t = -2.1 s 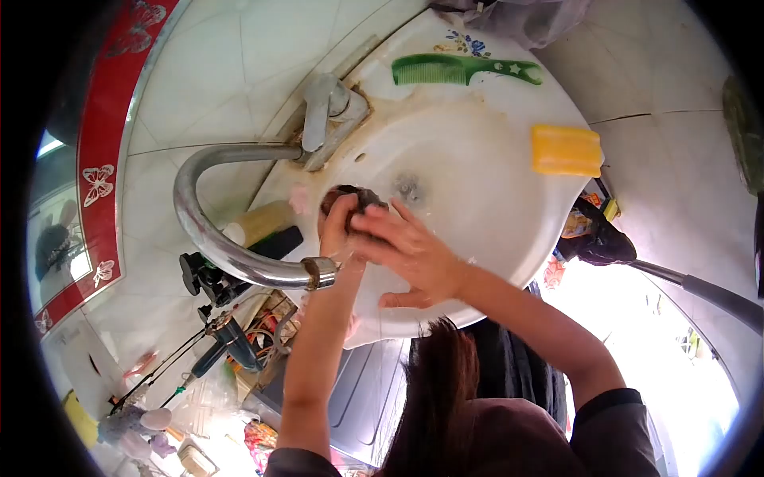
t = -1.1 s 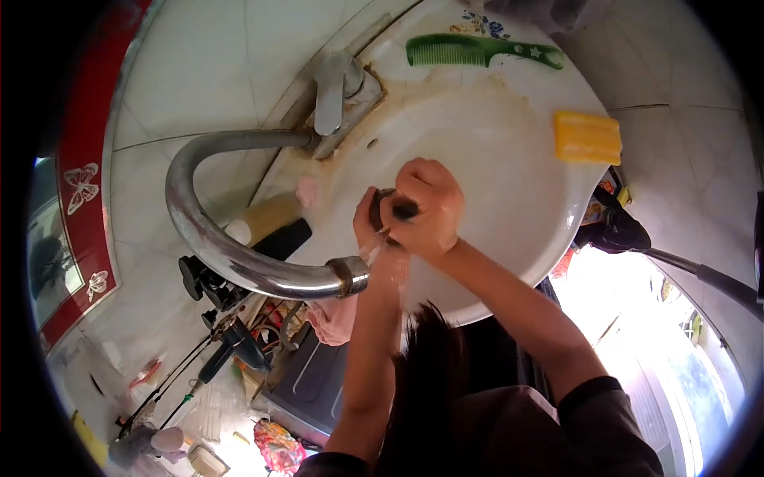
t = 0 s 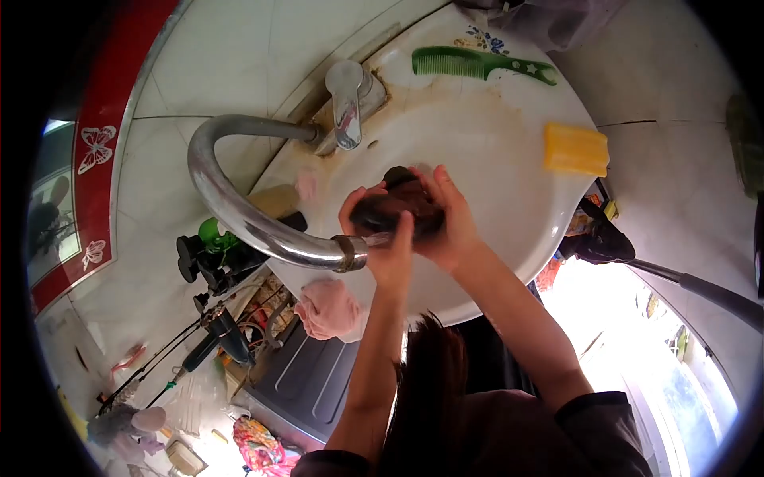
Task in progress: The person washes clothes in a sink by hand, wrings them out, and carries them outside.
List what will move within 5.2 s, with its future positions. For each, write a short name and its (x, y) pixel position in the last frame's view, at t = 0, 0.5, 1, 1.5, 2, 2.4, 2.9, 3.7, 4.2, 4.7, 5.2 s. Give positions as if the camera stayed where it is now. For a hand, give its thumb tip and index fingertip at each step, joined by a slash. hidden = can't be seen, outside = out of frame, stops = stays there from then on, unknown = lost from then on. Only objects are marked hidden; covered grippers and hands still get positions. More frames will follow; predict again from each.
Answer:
dark gray and brown garment: (396, 209) (406, 202) (428, 234) (407, 274) (432, 290) (455, 267) (440, 280) (460, 293) (448, 273) (410, 227) (404, 231)
left hand: (406, 209)/(371, 191) (380, 191)/(387, 202) (433, 228)/(431, 240) (452, 287)/(450, 280) (398, 235)/(382, 245) (456, 294)/(430, 242) (475, 350)/(478, 333) (405, 266)/(430, 247) (428, 254)/(426, 236) (418, 205)/(405, 205) (404, 213)/(395, 217)
right hand: (434, 168)/(410, 172) (418, 197)/(425, 195) (401, 279)/(399, 275) (391, 328)/(386, 321) (439, 296)/(433, 302) (473, 232)/(476, 200) (476, 283)/(413, 298) (532, 311)/(437, 304) (450, 316)/(429, 301) (412, 266)/(424, 234) (410, 255)/(431, 220)

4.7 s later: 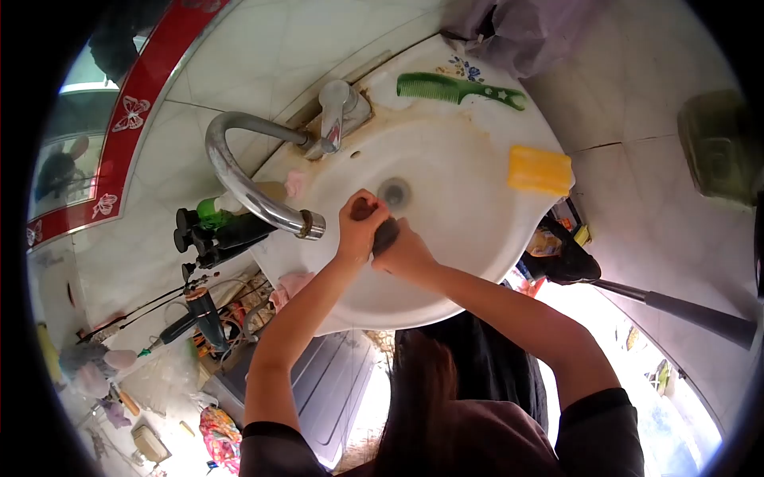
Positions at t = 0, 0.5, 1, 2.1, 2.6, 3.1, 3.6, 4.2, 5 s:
dark gray and brown garment: (378, 229) (368, 235) (400, 392) (126, 353) (163, 376) (408, 310) (461, 284) (427, 370) outside
left hand: (386, 209)/(374, 208) (370, 211)/(361, 214) (417, 339)/(421, 346) (220, 142)/(255, 137) (424, 205)/(415, 220) (481, 231)/(477, 239) (485, 225)/(477, 214) (423, 240)/(447, 253) (184, 452)/(247, 433)
right hand: (377, 264)/(392, 238) (374, 252)/(395, 222) (403, 322)/(393, 265) (275, 221)/(252, 197) (293, 363)/(273, 380) (387, 330)/(380, 318) (429, 312)/(428, 306) (430, 400)/(426, 398) (503, 444)/(458, 384)

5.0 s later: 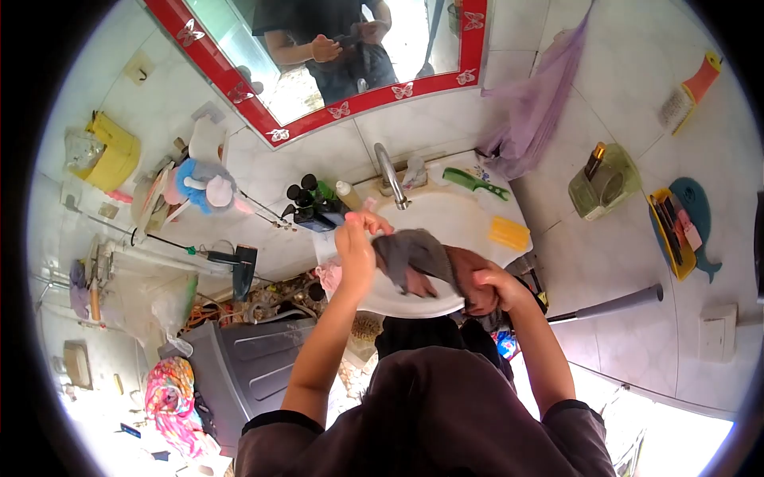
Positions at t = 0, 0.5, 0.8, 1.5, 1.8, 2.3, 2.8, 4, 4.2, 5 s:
dark gray and brown garment: (432, 268) (429, 281) (328, 300) (292, 266) (336, 248) stops
light pink garment: (328, 277) (328, 277) (328, 277) (430, 277) (488, 292) (422, 266) (416, 263) (430, 212) (439, 210) (380, 216)
left hand: (349, 213)/(371, 233) (424, 306)/(421, 273) (349, 330)/(350, 307) (294, 287)/(285, 270) (340, 272)/(332, 248) (379, 263)/(406, 259) (394, 259)/(396, 242) (403, 174)/(437, 141) (409, 289)/(435, 214) (379, 205)/(391, 187)
right hand: (476, 273)/(455, 266) (471, 270)/(437, 267) (405, 272)/(407, 262) (436, 285)/(431, 271) (489, 313)/(491, 289) (436, 275)/(434, 257) (431, 253)/(441, 233) (409, 221)/(429, 196) (414, 218)/(435, 193) (371, 243)/(393, 192)

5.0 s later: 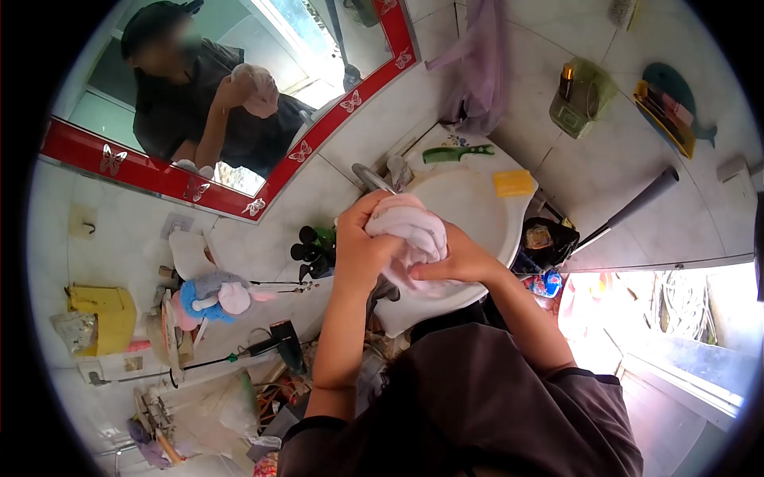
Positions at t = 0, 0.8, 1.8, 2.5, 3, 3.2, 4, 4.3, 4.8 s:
light pink garment: (409, 238) (436, 246) (467, 246) (448, 233) (451, 214) (452, 217) (450, 220) (486, 235) (485, 235)
left hand: (407, 230)/(409, 207) (434, 205)/(420, 190) (444, 191)/(442, 191) (450, 259)/(452, 254) (450, 216)/(447, 218) (448, 210)/(449, 216) (452, 190)/(442, 188) (464, 221)/(472, 205) (489, 271)/(486, 266)
right hand: (416, 269)/(406, 207) (417, 281)/(415, 252) (500, 268)/(454, 267) (468, 216)/(448, 206) (441, 203)/(448, 194) (449, 206)/(455, 197) (484, 249)/(474, 264) (503, 259)/(503, 262) (492, 213)/(479, 207)

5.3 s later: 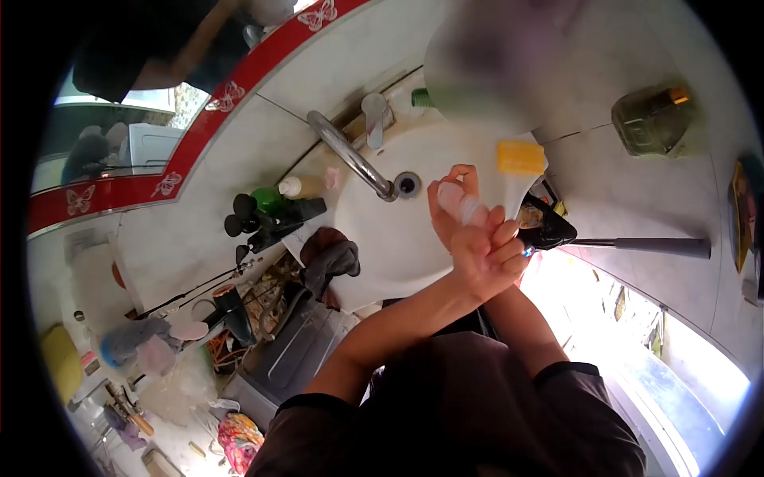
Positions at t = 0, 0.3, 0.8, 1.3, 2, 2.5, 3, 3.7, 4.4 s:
dark gray and brown garment: (330, 260) (330, 260) (330, 260) (327, 259) (492, 407) (618, 401) (668, 366) (708, 259) (698, 109)
light pink garment: (464, 206) (459, 191) (414, 224) (377, 212) (553, 377) (570, 411) (654, 389) (695, 297) (706, 108)
left hand: (487, 252)/(484, 236) (480, 220)/(482, 206) (414, 250)/(432, 247) (334, 279)/(313, 261) (482, 445)/(431, 429) (611, 399)/(620, 391) (659, 365)/(667, 355) (703, 261)/(702, 252) (693, 109)/(691, 108)
right hand: (435, 189)/(447, 185) (422, 184)/(431, 184) (398, 177)/(383, 162) (399, 181)/(383, 165) (557, 380)/(568, 367) (567, 419)/(577, 410) (656, 402)/(654, 386) (698, 300)/(695, 297) (716, 116)/(713, 114)

